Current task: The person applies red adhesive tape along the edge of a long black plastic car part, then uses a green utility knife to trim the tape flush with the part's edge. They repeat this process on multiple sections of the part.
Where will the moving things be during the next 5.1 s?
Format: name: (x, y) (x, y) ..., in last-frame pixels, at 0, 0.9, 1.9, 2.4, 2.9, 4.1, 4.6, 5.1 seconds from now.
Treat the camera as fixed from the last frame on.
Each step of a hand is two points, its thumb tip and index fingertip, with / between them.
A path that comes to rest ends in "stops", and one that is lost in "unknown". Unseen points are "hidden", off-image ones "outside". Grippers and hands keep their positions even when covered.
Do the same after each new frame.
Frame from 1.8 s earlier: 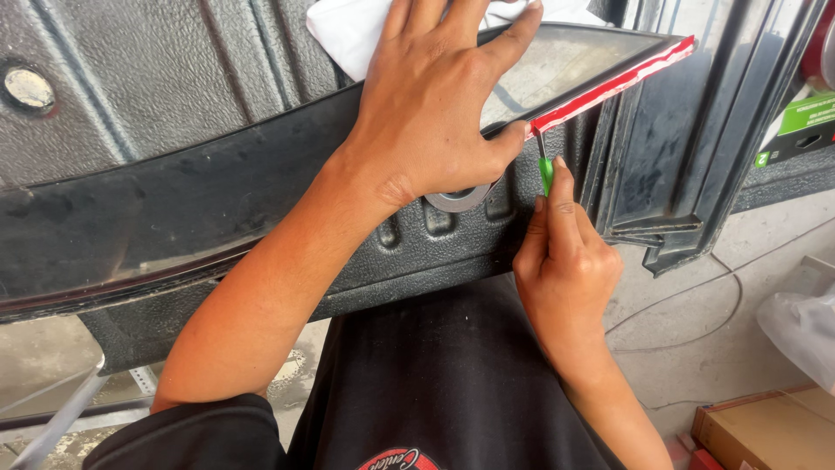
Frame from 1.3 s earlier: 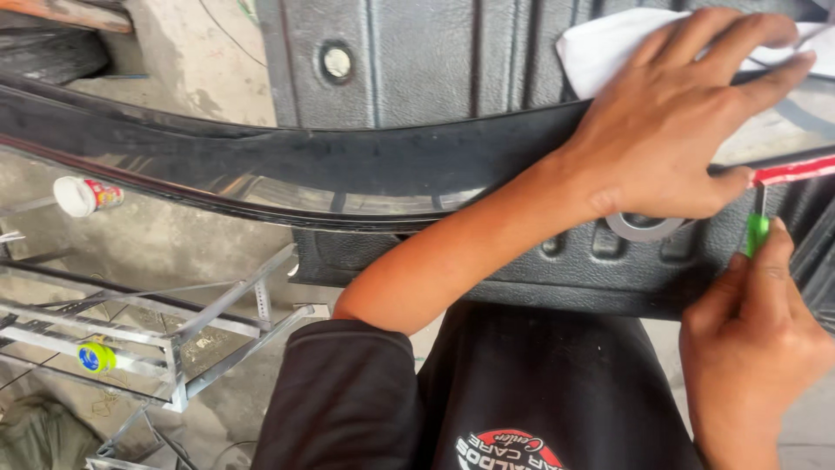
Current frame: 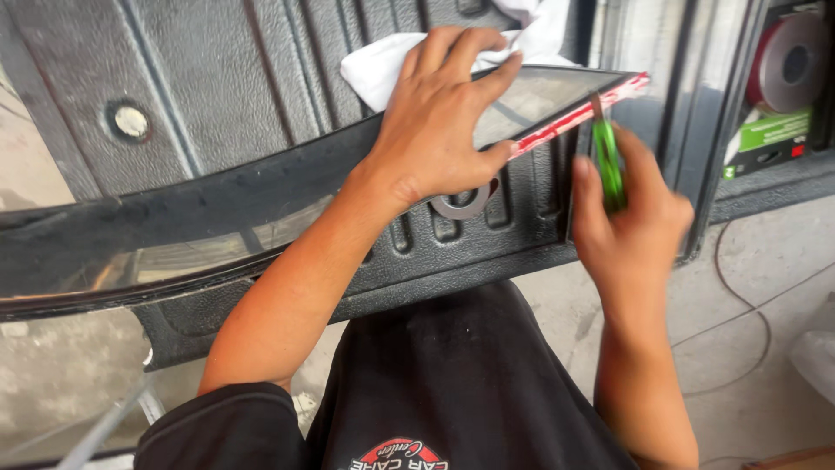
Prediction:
long curved black plastic window visor: (183, 235) (298, 217) hidden hidden (235, 155) (198, 183) (216, 192) (236, 189)
green utility knife: (607, 159) (553, 83) hidden hidden (559, 56) (584, 65) (585, 70) (580, 70)
small roll of red adhesive tape: (461, 200) hidden hidden hidden hidden (460, 152) (492, 144) (507, 136)
left hand: (505, 151)/(513, 63) (460, 212)/(435, 190) (437, 177)/(416, 192) (382, 195)/(367, 194) (440, 206)/(430, 198) (472, 166)/(445, 162) (494, 143)/(471, 150) (503, 136)/(484, 146)
right hand: (580, 157)/(612, 128) (529, 129)/(529, 110) unknown

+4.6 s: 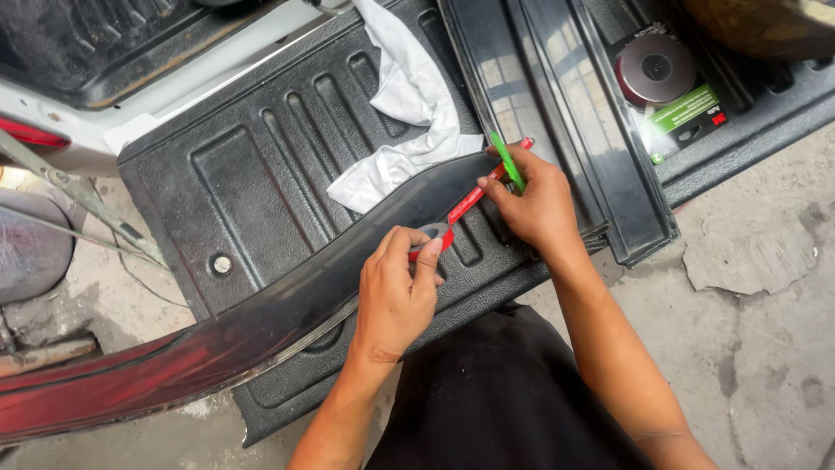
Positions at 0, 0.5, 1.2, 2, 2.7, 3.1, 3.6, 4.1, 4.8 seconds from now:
long curved black plastic window visor: (267, 329) (275, 324) (282, 326) (286, 323) (287, 324) (285, 327) (276, 336) (265, 338) (236, 345)
green utility knife: (508, 162) (506, 163) (503, 165) (502, 167) (503, 167) (495, 168) (492, 173) (493, 186) (486, 247)
small roll of red adhesive tape: (433, 240) (445, 231) (449, 227) (455, 221) (456, 225) (423, 271) (414, 265) (398, 265) (392, 262)
left hand: (437, 239)/(429, 248) (446, 231)/(442, 241) (442, 225)/(447, 233) (447, 217)/(455, 225) (446, 227)/(453, 233) (421, 273)/(426, 280) (417, 270)/(417, 278) (400, 271)/(396, 278) (397, 270)/(390, 283)
right hand: (481, 181)/(494, 150) (482, 182)/(493, 151) (482, 181)/(493, 160) (484, 179)/(493, 159) (487, 177)/(492, 157) (470, 198)/(488, 156) (465, 203)/(482, 159) (472, 201)/(493, 166) (483, 256)/(490, 242)

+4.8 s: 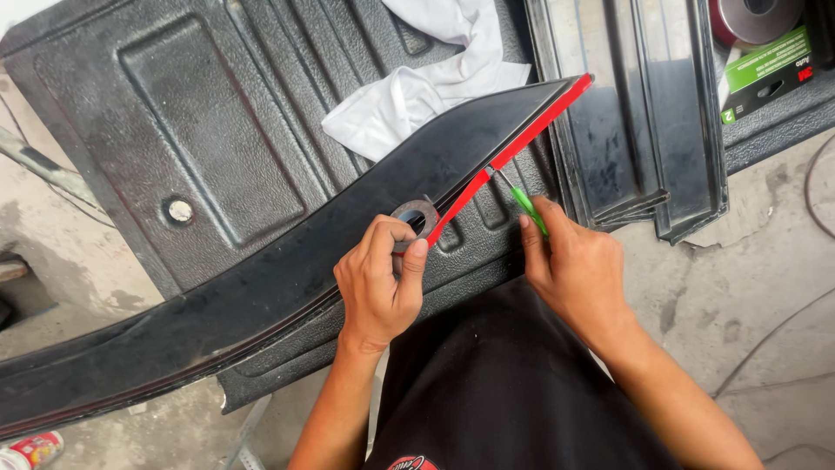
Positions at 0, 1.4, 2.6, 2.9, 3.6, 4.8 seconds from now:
long curved black plastic window visor: (209, 313) (209, 313) (209, 313) (218, 317) (205, 339) (433, 163)
green utility knife: (528, 208) (513, 200) (577, 186) (555, 141) (567, 172) (560, 38)
small roll of red adhesive tape: (415, 222) (411, 224) (413, 229) (415, 235) (404, 239) (444, 169)
left hand: (423, 233)/(410, 247) (421, 233)/(408, 245) (425, 238)/(409, 248) (421, 242)/(409, 251) (395, 263)/(392, 256) (429, 145)/(438, 130)
right hand: (524, 218)/(533, 202) (514, 218)/(522, 195) (547, 186)/(566, 181) (525, 144)/(561, 150) (541, 179)/(549, 202) (511, 89)/(550, 78)

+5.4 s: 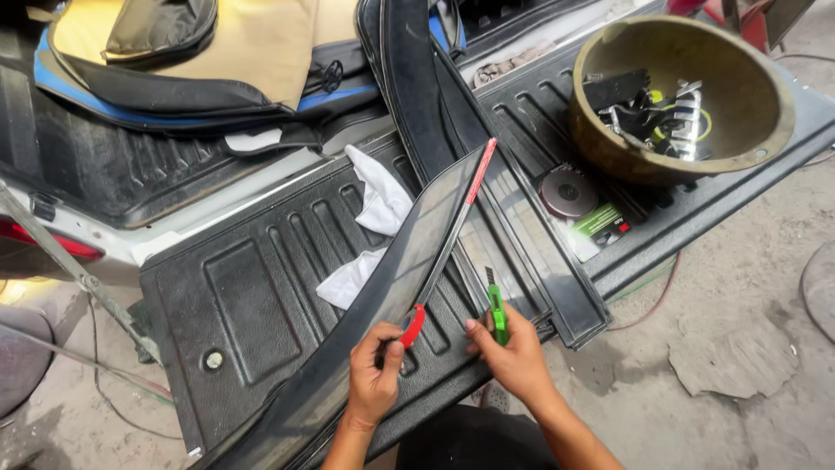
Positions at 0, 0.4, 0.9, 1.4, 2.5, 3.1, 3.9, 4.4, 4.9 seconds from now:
green utility knife: (497, 313) (470, 314) (489, 302) (477, 282) (477, 304) (477, 298) (517, 331) (600, 412) (570, 372)
small roll of red adhesive tape: (404, 333) (419, 337) (419, 345) (404, 347) (400, 368) (393, 371) (399, 387) (442, 395) outside
left hand: (402, 337)/(403, 335) (417, 366)/(411, 352) (417, 366)/(413, 357) (418, 341)/(413, 343) (410, 366)/(398, 361) (409, 378)/(398, 371) (416, 411)/(396, 393) (453, 440)/(436, 412) outside
right hand: (469, 323)/(486, 329) (451, 315)/(451, 316) (459, 316)/(482, 313) (445, 300)/(465, 304) (444, 311)/(454, 315) (447, 306)/(469, 320) (465, 325)/(487, 345) (522, 367)/(552, 405) (523, 381)/(554, 398)

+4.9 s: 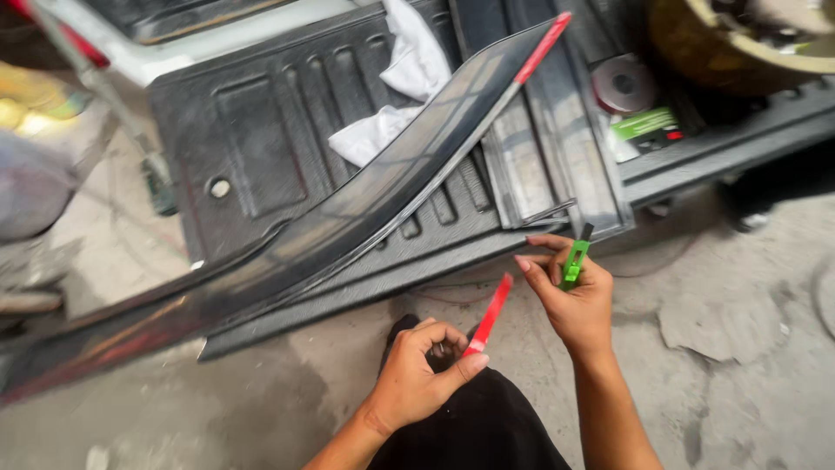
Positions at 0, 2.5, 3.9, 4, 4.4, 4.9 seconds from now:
long curved black plastic window visor: (248, 281) (366, 260) (495, 247) (488, 231) stops
green utility knife: (575, 261) (404, 352) (567, 263) (567, 261) (484, 272) (477, 207)
small roll of red adhesive tape: (463, 352) hidden (404, 315) (400, 298) (412, 248) (399, 200)
left hand: (482, 362)/(467, 354) outside (435, 326)/(420, 316) (432, 308)/(415, 298) (433, 263)/(406, 254) (341, 202)/(330, 149)
right hand: (524, 264)/(552, 283) (363, 359)/(396, 374) (538, 289)/(567, 283) (542, 281)/(546, 274) (430, 287)/(480, 279) (416, 209)/(457, 221)

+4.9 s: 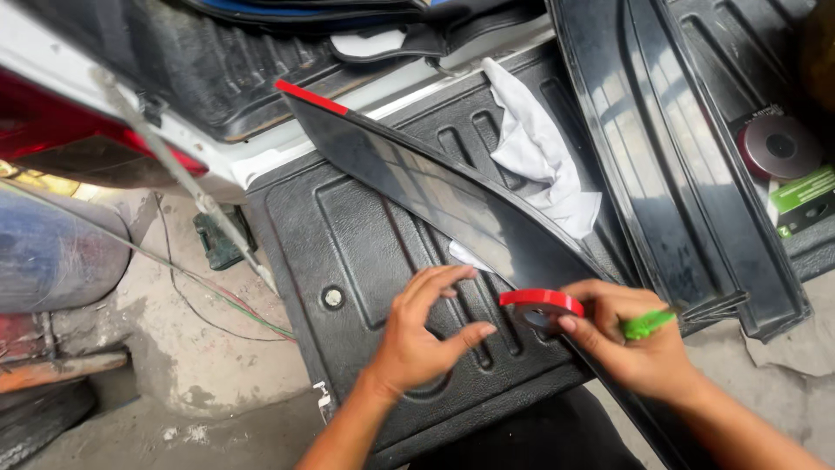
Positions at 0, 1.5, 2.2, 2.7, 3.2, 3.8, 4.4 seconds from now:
long curved black plastic window visor: (581, 287) (603, 346) (582, 337) (586, 342) (594, 363) (588, 356) (579, 361)
green utility knife: (648, 324) hidden (510, 168) (552, 184) (601, 196) (594, 205) (573, 214)
small roll of red adhesive tape: (541, 308) (601, 247) (579, 244) (560, 241) (603, 262) (585, 267) (568, 273)
left hand: (491, 328)/(470, 267) (515, 201)/(513, 185) (463, 188)/(463, 172) (488, 201)/(492, 187) (533, 234)/(552, 201) (521, 226)/(532, 209) (510, 216)/(520, 200)
right hand: (567, 321)/(622, 337) (547, 221)/(555, 221) (492, 201)/(521, 205) (526, 212)/(553, 225) (566, 234)/(612, 244) (552, 232)/(592, 248) (544, 239)/(556, 251)

